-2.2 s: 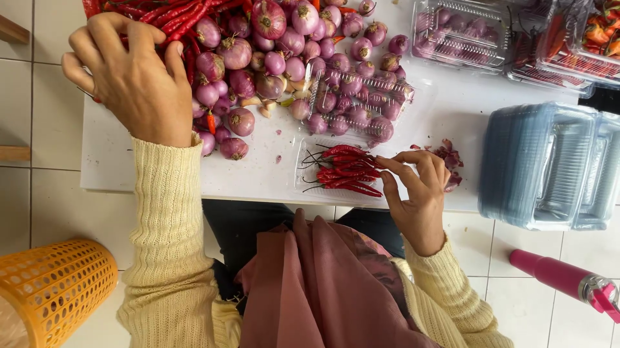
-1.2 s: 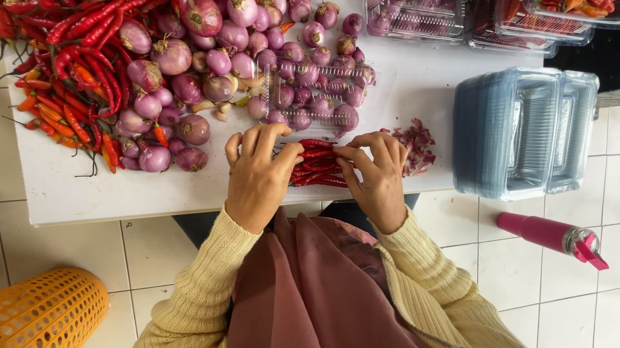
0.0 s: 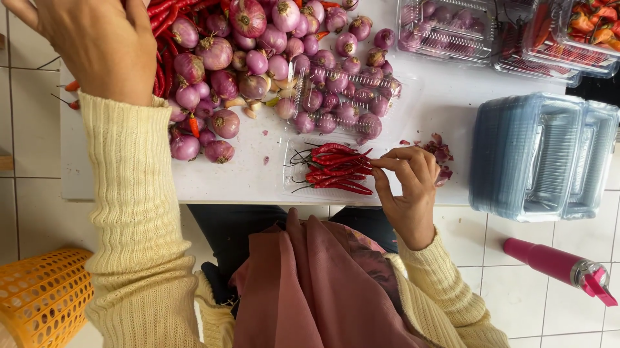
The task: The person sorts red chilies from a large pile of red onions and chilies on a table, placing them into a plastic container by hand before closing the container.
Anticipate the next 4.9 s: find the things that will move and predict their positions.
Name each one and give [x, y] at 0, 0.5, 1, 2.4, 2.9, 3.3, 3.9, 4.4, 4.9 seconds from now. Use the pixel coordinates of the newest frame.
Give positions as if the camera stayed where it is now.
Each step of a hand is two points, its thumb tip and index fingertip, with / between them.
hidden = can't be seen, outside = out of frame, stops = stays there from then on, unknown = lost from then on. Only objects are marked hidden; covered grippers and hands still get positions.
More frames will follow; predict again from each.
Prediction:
long curved red chili: hidden [159, 25] [147, 64] [335, 148] [331, 148] [331, 148] [331, 148] [331, 148] hidden
red chili: hidden hidden hidden hidden hidden hidden hidden [192, 13] [357, 172]
right hand: [377, 165]/[374, 161] [376, 164]/[374, 161] [377, 164]/[374, 161] [363, 175]/[362, 172] [360, 175]/[358, 174] [359, 175]/[360, 174] [364, 175]/[369, 175] [365, 175]/[368, 174] [354, 186]/[352, 174]

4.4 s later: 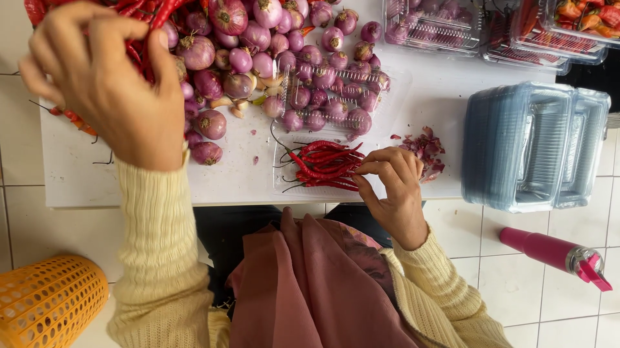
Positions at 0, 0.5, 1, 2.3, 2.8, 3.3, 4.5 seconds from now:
red chili: [165, 12] [346, 169] [330, 156] hidden hidden hidden hidden
red chili: hidden hidden hidden hidden hidden [168, 8] [327, 172]
left hand: [164, 30]/[146, 45] [339, 176]/[332, 171] [309, 164]/[301, 153] unknown
right hand: [356, 172]/[359, 170] [344, 183]/[342, 172] [351, 160]/[350, 152] [364, 166]/[358, 160] [364, 166]/[359, 160] [365, 167]/[359, 163] [345, 183]/[344, 184]

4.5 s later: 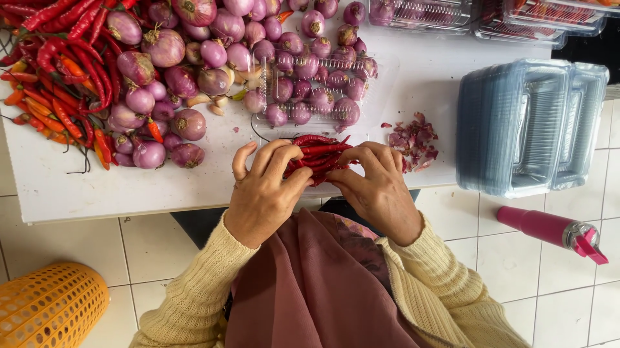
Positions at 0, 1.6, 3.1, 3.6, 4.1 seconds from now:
left hand: [308, 173]/[304, 175] outside [139, 8]/[122, 17] unknown
right hand: [334, 175]/[333, 176] [352, 167]/[347, 164] [359, 153]/[354, 149] stops

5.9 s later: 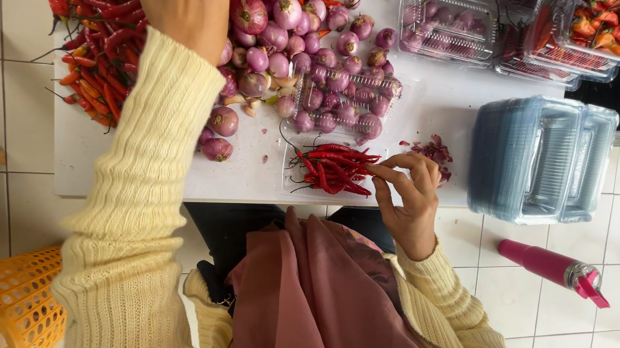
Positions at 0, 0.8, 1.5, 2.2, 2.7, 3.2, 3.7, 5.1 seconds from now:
curled red chili: hidden hidden [314, 134] [313, 138] [336, 152] [328, 149] [330, 142] [330, 142]
red chili: hidden hidden hidden hidden hidden hidden [110, 98] [354, 183]
right hand: [378, 173]/[370, 168] [390, 170]/[381, 162] [379, 170]/[376, 166] [361, 175]/[360, 174] [368, 172]/[365, 167] [347, 169]/[342, 160] [383, 167]/[376, 162] [368, 180]/[366, 176]

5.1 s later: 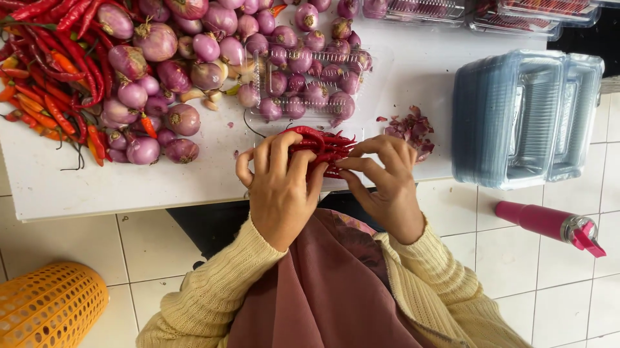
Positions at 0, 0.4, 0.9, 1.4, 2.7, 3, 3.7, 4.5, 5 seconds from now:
red chili: [329, 171] [324, 172] [294, 178] stops
red chili: hidden hidden hidden hidden hidden hidden hidden [316, 132] [298, 130]
left hand: [323, 161]/[312, 160] [314, 172]/[306, 166] [193, 112]/[186, 116] [106, 41]/[74, 42] [92, 34]/[70, 19] [115, 1]/outside unknown
right hand: [344, 165]/[341, 162] [336, 162]/[334, 156] [365, 151]/[359, 146] [365, 153]/[359, 149] [369, 152]/[362, 148] [370, 152]/[363, 149] [371, 152]/[366, 148] [366, 152]/[360, 145] [339, 150]/[331, 139]

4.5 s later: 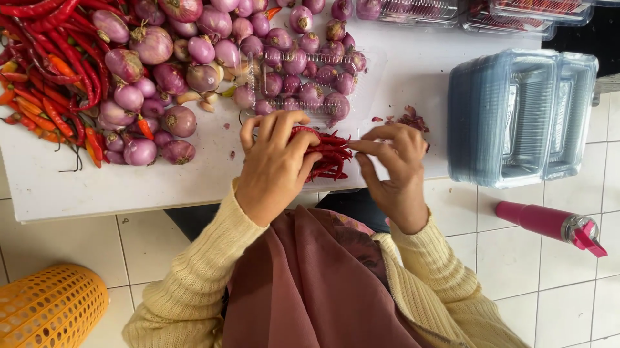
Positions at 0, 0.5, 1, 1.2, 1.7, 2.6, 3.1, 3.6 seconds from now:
clear plastic clamshell container: [312, 152] [312, 152] [312, 152] [307, 151] [308, 157] [619, 18] outside outside
red chili: [308, 131] [289, 130] [289, 130] [289, 130] hidden hidden hidden hidden
left hand: [314, 151]/[310, 143] [243, 132]/[223, 110] [253, 107]/[228, 67] [234, 112]/[231, 76] [264, 175]/[236, 143] [613, 23]/outside unknown
right hand: [358, 151]/[352, 144] [331, 149]/[323, 138] [378, 109]/[399, 75] [387, 117]/[397, 80] [360, 170]/[375, 143] outside unknown

